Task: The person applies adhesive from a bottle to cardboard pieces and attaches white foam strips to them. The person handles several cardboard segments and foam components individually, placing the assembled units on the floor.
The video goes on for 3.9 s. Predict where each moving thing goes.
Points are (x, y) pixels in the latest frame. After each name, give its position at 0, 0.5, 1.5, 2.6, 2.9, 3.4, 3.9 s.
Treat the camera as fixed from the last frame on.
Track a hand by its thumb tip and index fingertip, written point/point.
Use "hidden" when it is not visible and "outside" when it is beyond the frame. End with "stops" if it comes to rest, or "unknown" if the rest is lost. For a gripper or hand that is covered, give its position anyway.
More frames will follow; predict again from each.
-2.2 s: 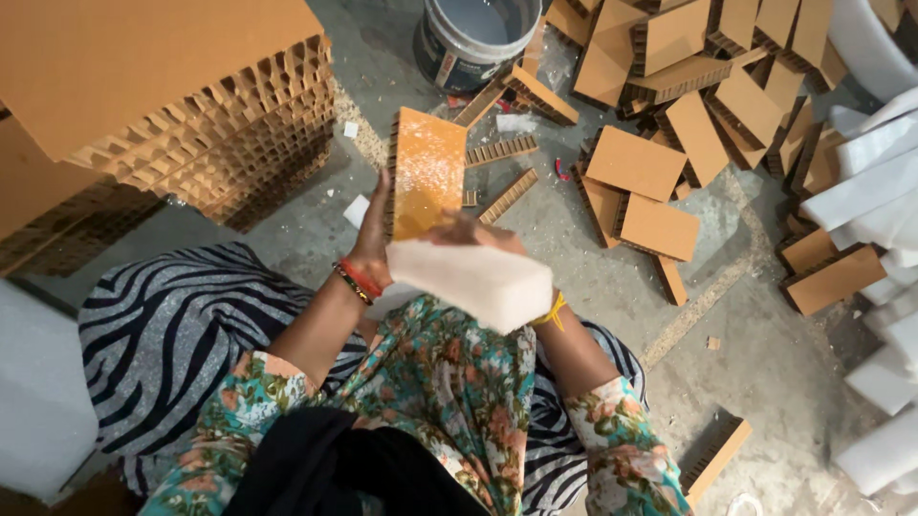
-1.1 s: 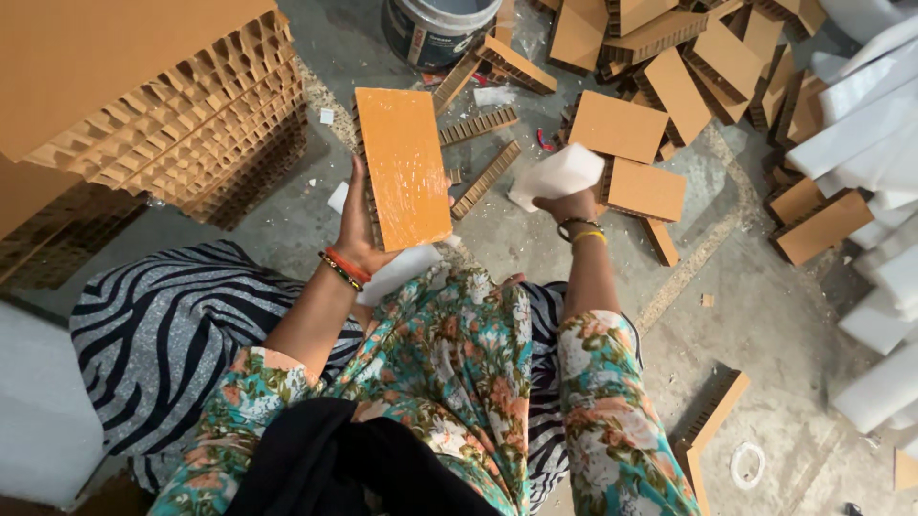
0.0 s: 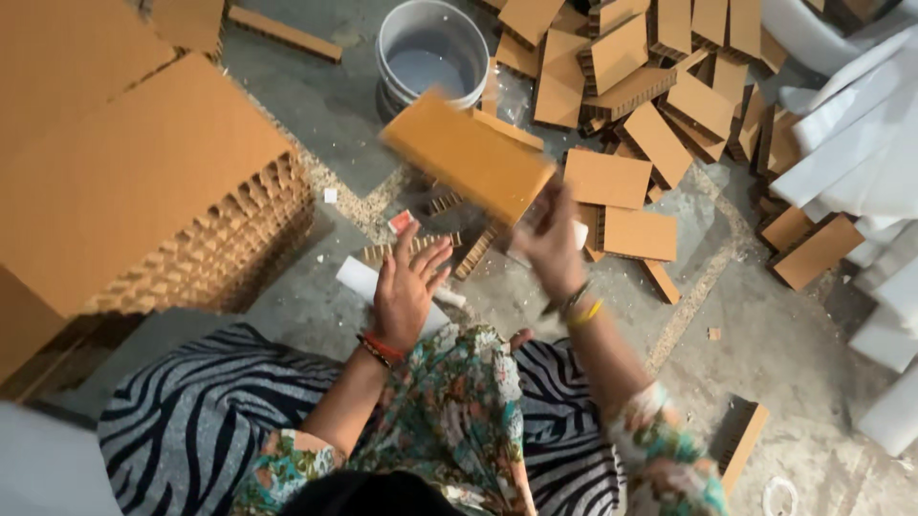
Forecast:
white foam block: (574, 236) (574, 236) (574, 236) (574, 236) (574, 236) (574, 236) (560, 156)
rectangular honeycomb cardboard piece: hidden hidden (615, 478) (640, 317) (673, 338) (415, 287) (406, 258)
left hand: (384, 254)/(416, 229) (386, 252)/(422, 244) (399, 274)/(431, 270) (455, 301)/(463, 291) (462, 314)/(465, 296) (390, 315)/(434, 273) (376, 264)/(416, 252)
right hand: (511, 219)/(546, 171) (737, 37)/(839, 12) (613, 413)/(624, 400) (608, 327)/(648, 298) (651, 338)/(692, 309) (556, 258)/(586, 193) (538, 178)/(552, 169)

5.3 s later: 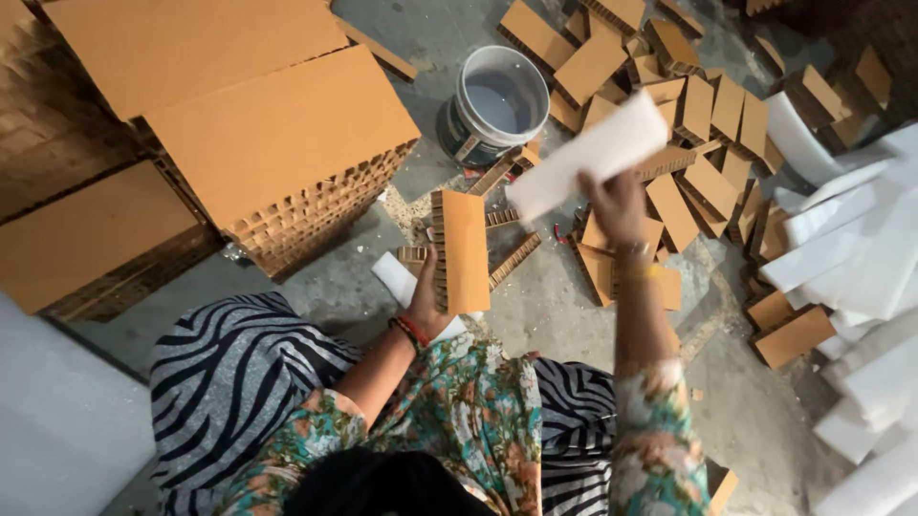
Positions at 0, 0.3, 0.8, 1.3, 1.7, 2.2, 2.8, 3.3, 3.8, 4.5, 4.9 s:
white foam block: (588, 155) (528, 258) (513, 258) (546, 276) (587, 229) (539, 289) (571, 249) (570, 230) (577, 230) (565, 217) (543, 219)
rectangular honeycomb cardboard piece: (460, 251) (469, 254) (468, 224) (487, 245) (488, 254) (452, 220) (469, 231) (477, 242) (490, 276) (442, 218) (448, 222)
left hand: (433, 248)/(466, 246) (439, 242)/(475, 246) (432, 229)/(471, 234) (457, 234)/(492, 242) (463, 240)/(492, 249) (419, 215)/(460, 216) (435, 223)/(477, 225) (444, 236)/(481, 237) (464, 257)/(491, 263) (408, 216)/(449, 210) (409, 222)/(451, 220)
right hand: (578, 175)/(590, 166) (504, 268)/(514, 249) (475, 281)/(480, 263) (493, 267)/(505, 240) (536, 228)/(555, 210) (498, 299)/(505, 272) (525, 256)/(538, 228) (516, 242)/(534, 228) (514, 243)/(523, 230) (532, 237)/(540, 221) (533, 251)/(548, 216)

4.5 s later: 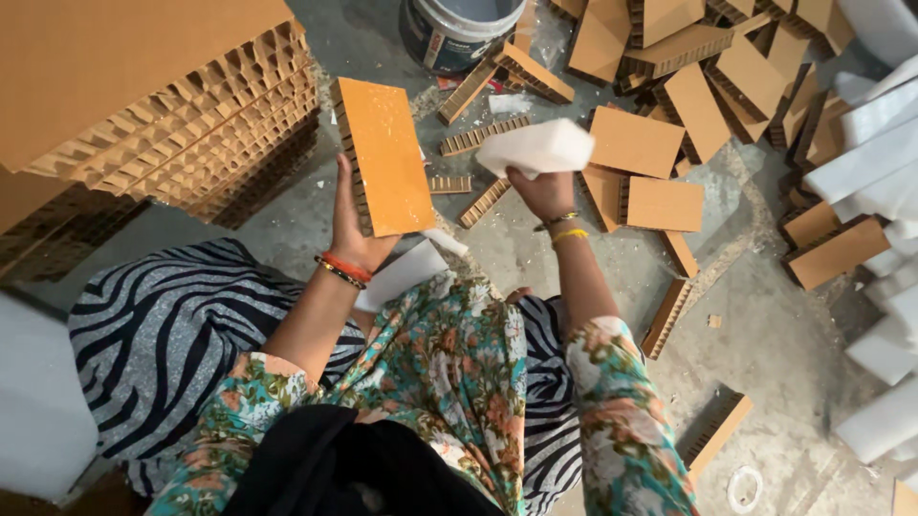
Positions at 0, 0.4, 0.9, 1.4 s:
white foam block: (536, 148) (509, 151) stops
rectangular honeycomb cardboard piece: (383, 156) (393, 161) (419, 183) outside
left hand: (337, 157)/(393, 146) (343, 164)/(399, 158) (376, 201)/(437, 184) (436, 205)/(445, 187)
right hand: (508, 172)/(516, 151) (511, 187)/(529, 144) (418, 285)/(523, 219) (722, 9)/outside

